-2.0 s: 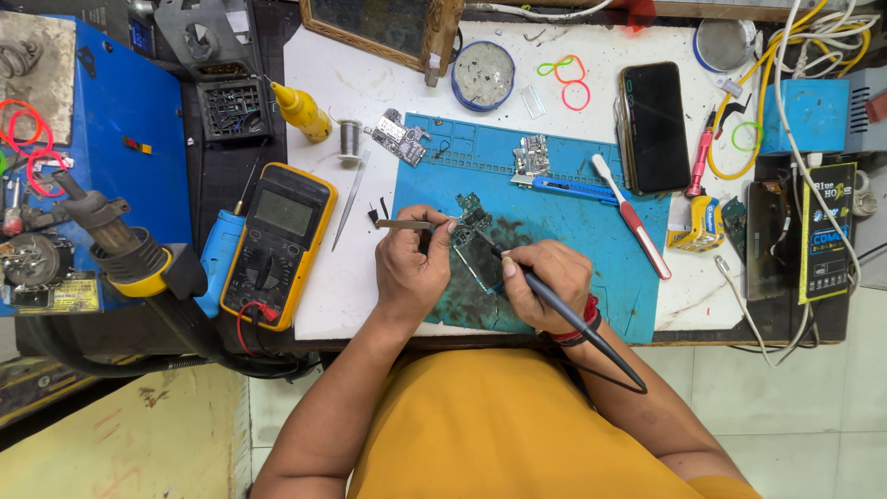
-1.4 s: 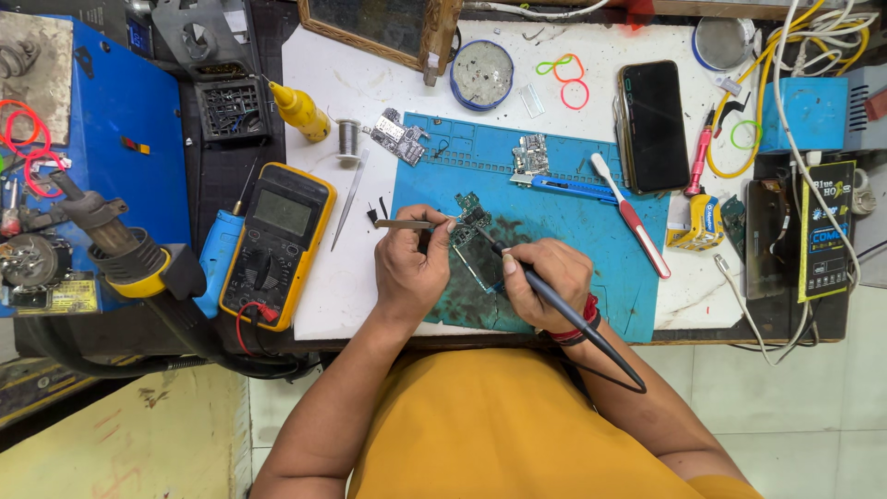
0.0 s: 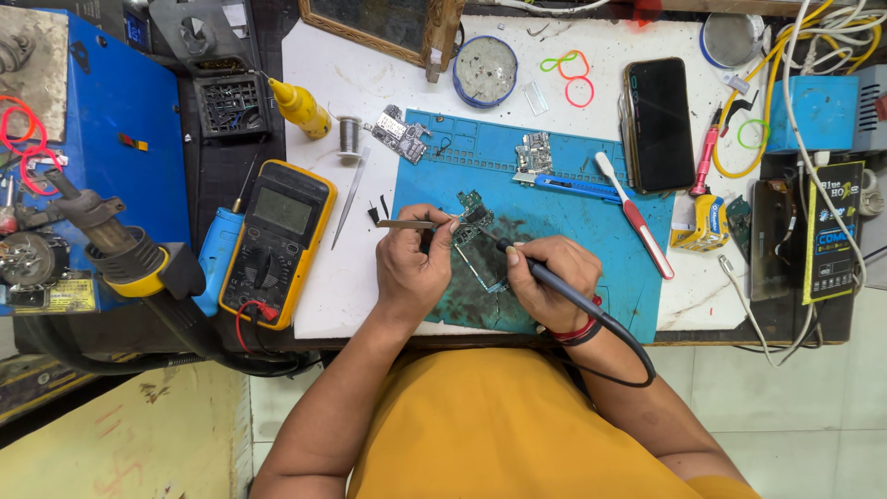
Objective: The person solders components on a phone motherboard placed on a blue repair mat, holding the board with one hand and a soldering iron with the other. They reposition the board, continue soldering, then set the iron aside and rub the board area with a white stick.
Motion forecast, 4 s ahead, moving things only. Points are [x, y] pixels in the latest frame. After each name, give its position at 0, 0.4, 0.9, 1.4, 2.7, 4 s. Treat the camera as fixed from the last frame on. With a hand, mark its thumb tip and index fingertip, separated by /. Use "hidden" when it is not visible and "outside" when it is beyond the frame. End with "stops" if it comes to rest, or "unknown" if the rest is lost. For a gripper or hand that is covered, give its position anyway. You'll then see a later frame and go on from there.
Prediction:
dark corded soldering iron: [552, 280] [551, 285] [555, 287] [510, 271] [553, 290] [549, 290]
long metal tweezers: [412, 223] [412, 225] [415, 223] [403, 280] [412, 241] [410, 239]
left hand: [454, 221]/[443, 219] [454, 224]/[443, 222] [455, 223]/[443, 221] [439, 273]/[426, 271] [449, 236]/[438, 236] [449, 234]/[437, 234]
right hand: [509, 249]/[523, 251] [509, 253]/[523, 255] [514, 253]/[525, 259] [501, 263]/[489, 228] [508, 262]/[515, 262] [504, 260]/[509, 258]

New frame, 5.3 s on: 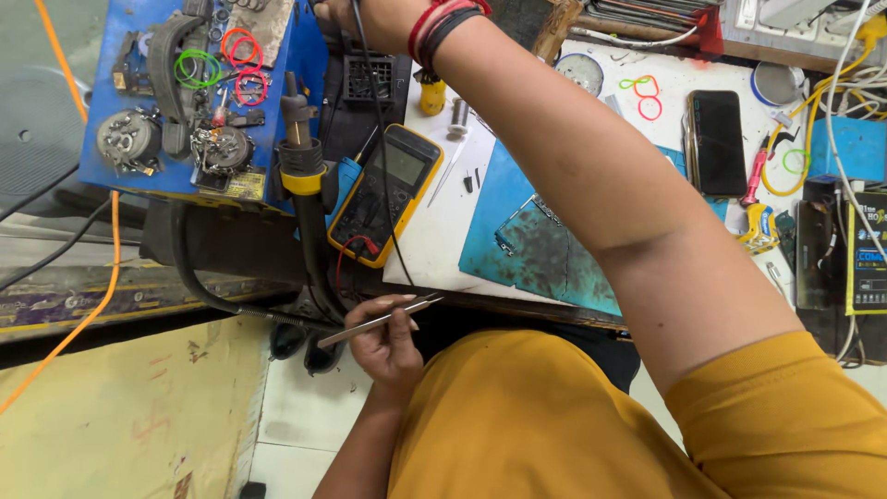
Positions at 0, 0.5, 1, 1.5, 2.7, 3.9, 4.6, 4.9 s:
dark corded soldering iron: hidden outside [359, 31] stops
long metal tweezers: [378, 320] [451, 277] [531, 132] stops
yellow squeeze bottle: [432, 96] [432, 96] [432, 96] [421, 83] [536, 157] [456, 51] [444, 60] [449, 64]
red and white toothbrush: [699, 213] [699, 213] [699, 213] [694, 200] [606, 262] [625, 257] [602, 236] [594, 236]
left hand: [399, 312]/[385, 304] [481, 275]/[473, 269] [464, 119]/[427, 90] [440, 92]/[411, 68] [540, 155]/[538, 150] [474, 69]/[452, 27] [465, 67]/[436, 27] [477, 116]/[441, 69]

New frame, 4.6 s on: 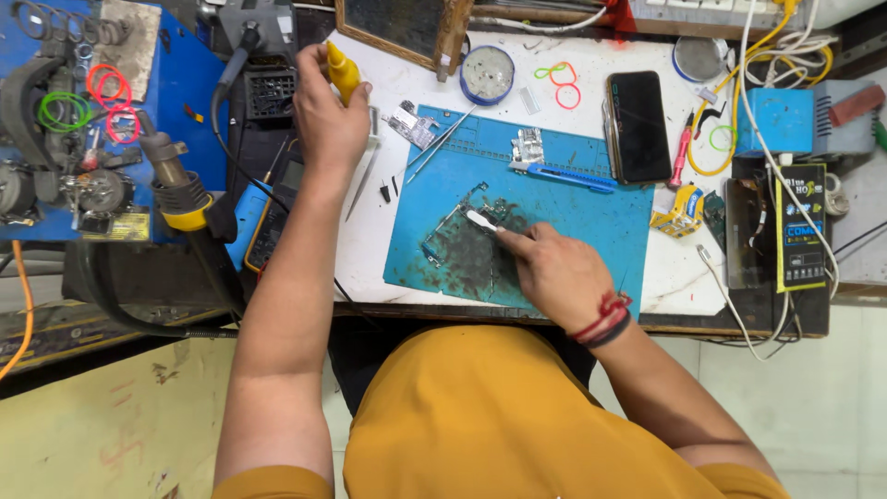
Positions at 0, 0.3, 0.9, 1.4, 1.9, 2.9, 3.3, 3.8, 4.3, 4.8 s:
green phone motherboard: [478, 213] [478, 213] [479, 214] [479, 211] [473, 213] [462, 231] stops
red and white toothbrush: [518, 241] [512, 241] [512, 243] [517, 248] [498, 211] [504, 224] [506, 229] [504, 231] [509, 220] [508, 236]
left hand: [368, 80]/[327, 45] [374, 134]/[317, 97] [451, 227]/[459, 200] [450, 228]/[459, 200] [452, 229]/[460, 203] [473, 256]/[461, 211] stops
right hand: [519, 258]/[497, 234] [518, 259]/[495, 232] [524, 272]/[498, 236] [525, 267]/[500, 236] [508, 228]/[490, 206] [501, 236]/[483, 224] [507, 243]/[485, 237] [505, 244]/[486, 240] [505, 226]/[493, 222] [500, 249]/[484, 243]

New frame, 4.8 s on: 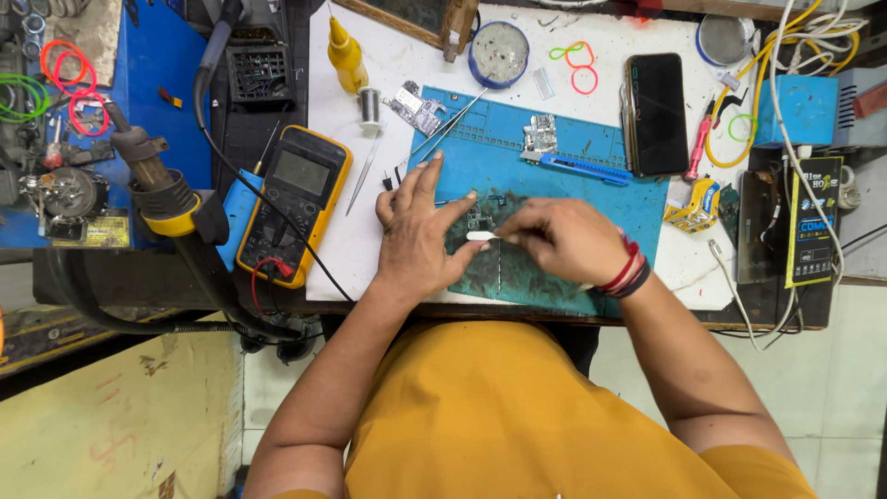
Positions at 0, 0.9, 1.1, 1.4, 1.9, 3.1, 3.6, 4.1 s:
red and white toothbrush: [527, 234] [531, 234] [536, 223] [535, 227] [520, 231] [554, 242] [539, 223] [535, 221]
left hand: [486, 250]/[473, 202] [486, 251]/[474, 204] [487, 247]/[474, 200] [486, 249]/[475, 201] [485, 250]/[474, 202] [476, 240]/[468, 211] stops
right hand: [514, 245]/[498, 238] [524, 244]/[504, 238] [532, 225]/[518, 219] [536, 232]/[517, 226] [516, 238]/[497, 231] [540, 237]/[529, 222] [523, 224]/[505, 214] [513, 223]/[498, 215]

